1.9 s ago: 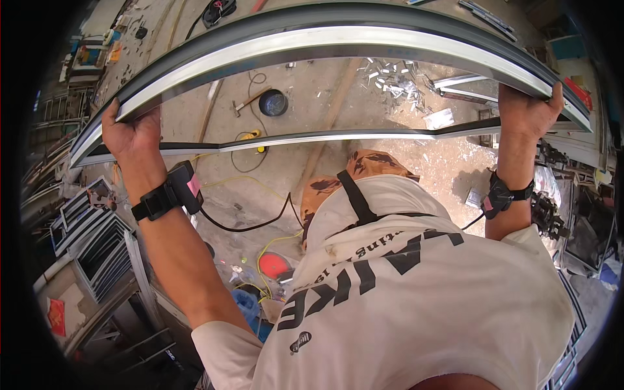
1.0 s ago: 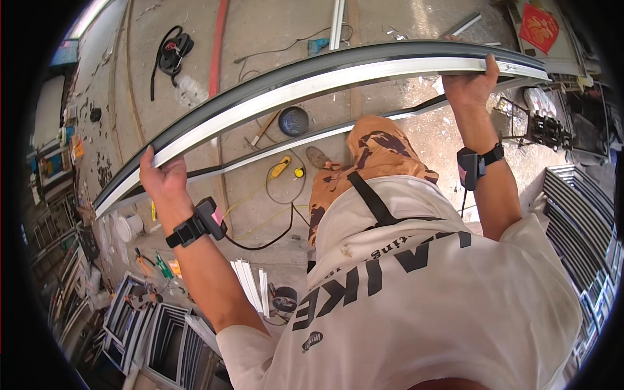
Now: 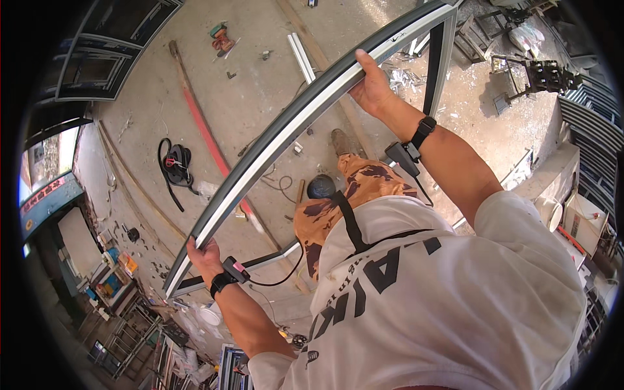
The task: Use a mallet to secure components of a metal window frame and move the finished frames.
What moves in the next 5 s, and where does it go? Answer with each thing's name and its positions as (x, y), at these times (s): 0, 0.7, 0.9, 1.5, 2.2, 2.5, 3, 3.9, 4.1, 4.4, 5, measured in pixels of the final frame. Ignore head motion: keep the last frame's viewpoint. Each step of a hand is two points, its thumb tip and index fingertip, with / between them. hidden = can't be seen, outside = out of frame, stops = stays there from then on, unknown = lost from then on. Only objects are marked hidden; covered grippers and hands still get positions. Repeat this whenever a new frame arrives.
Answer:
gray metal window frame: (285, 132) (254, 133) (230, 130) (235, 121) (281, 70) (268, 58) (257, 40) (253, 44) (251, 28) (249, 19) (285, 50)
left hand: (189, 235)/(191, 232) (172, 214)/(175, 210) (172, 202)/(178, 199) (197, 186)/(194, 166) (208, 138)/(207, 119) (202, 127)/(204, 105) (191, 115)/(194, 94) (204, 99)/(206, 89) (197, 95)/(199, 86) (193, 92)/(195, 82) (209, 79)/(211, 74)
right hand: (360, 49)/(347, 57) (360, 59)/(344, 63) (371, 54)/(355, 58) (371, 60)/(350, 62) (304, 160)/(317, 148) (293, 203)/(305, 195) (284, 204)/(292, 203) (261, 191)/(268, 189) (312, 184)/(316, 183) (340, 206)/(343, 207) (347, 198)/(346, 208)

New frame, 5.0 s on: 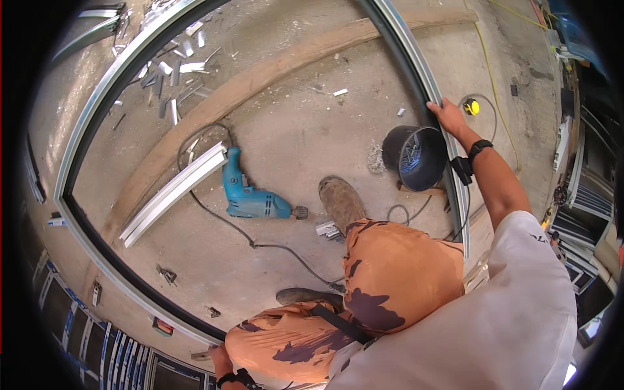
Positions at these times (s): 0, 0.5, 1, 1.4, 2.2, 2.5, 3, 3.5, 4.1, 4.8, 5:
gray metal window frame: (132, 288) (173, 267) (178, 270) (179, 271) (177, 266) (184, 279) (179, 269) (183, 274) stops
white profile strip: (168, 187) (168, 187) (170, 179) (197, 153) (274, 141) (274, 141) (274, 141) (266, 140) (340, 87) (322, 90) (322, 90)
white profile strip: (175, 197) (175, 197) (176, 185) (204, 163) (275, 163) (275, 163) (275, 163) (254, 165) (214, 198) (175, 233) (185, 250)
left hand: (224, 344)/(216, 336) (235, 321)/(231, 316) (239, 320)/(234, 314) (243, 319)/(238, 315) (239, 315)/(232, 305) (188, 281)/(183, 273) (187, 263)/(174, 262) (253, 192)/(250, 173) (207, 241)/(194, 227) (192, 249)/(181, 258) (198, 258)/(188, 269)
right hand: (427, 103)/(438, 105) (459, 99)/(457, 85) (233, 155)/(210, 131) (293, 116)/(279, 99) (404, 90)/(409, 65) (441, 78)/(455, 73) (403, 82)/(400, 64) (282, 161)/(281, 143) (327, 95)/(333, 74) (313, 106)/(316, 84) (314, 107)/(314, 84)

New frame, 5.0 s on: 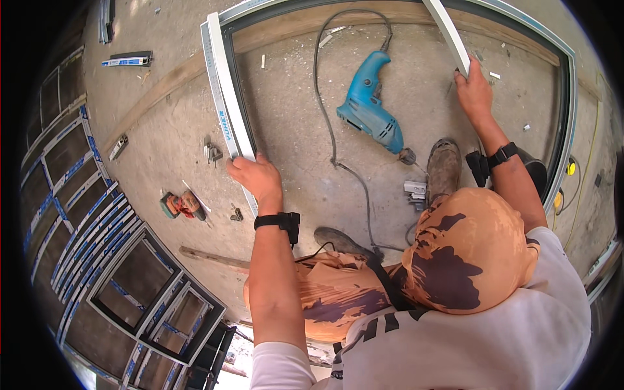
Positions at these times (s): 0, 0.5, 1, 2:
white profile strip: (464, 64) (466, 66) (460, 67) (471, 83)
white profile strip: (243, 141) (241, 143) (240, 144) (237, 125)
left hand: (257, 153)/(240, 159) (257, 165)/(236, 154) (252, 162)/(231, 151) (262, 109)/(239, 114)
right hand: (457, 72)/(466, 53) (457, 73)/(466, 54) (453, 75)/(461, 55) (460, 96)/(476, 72)

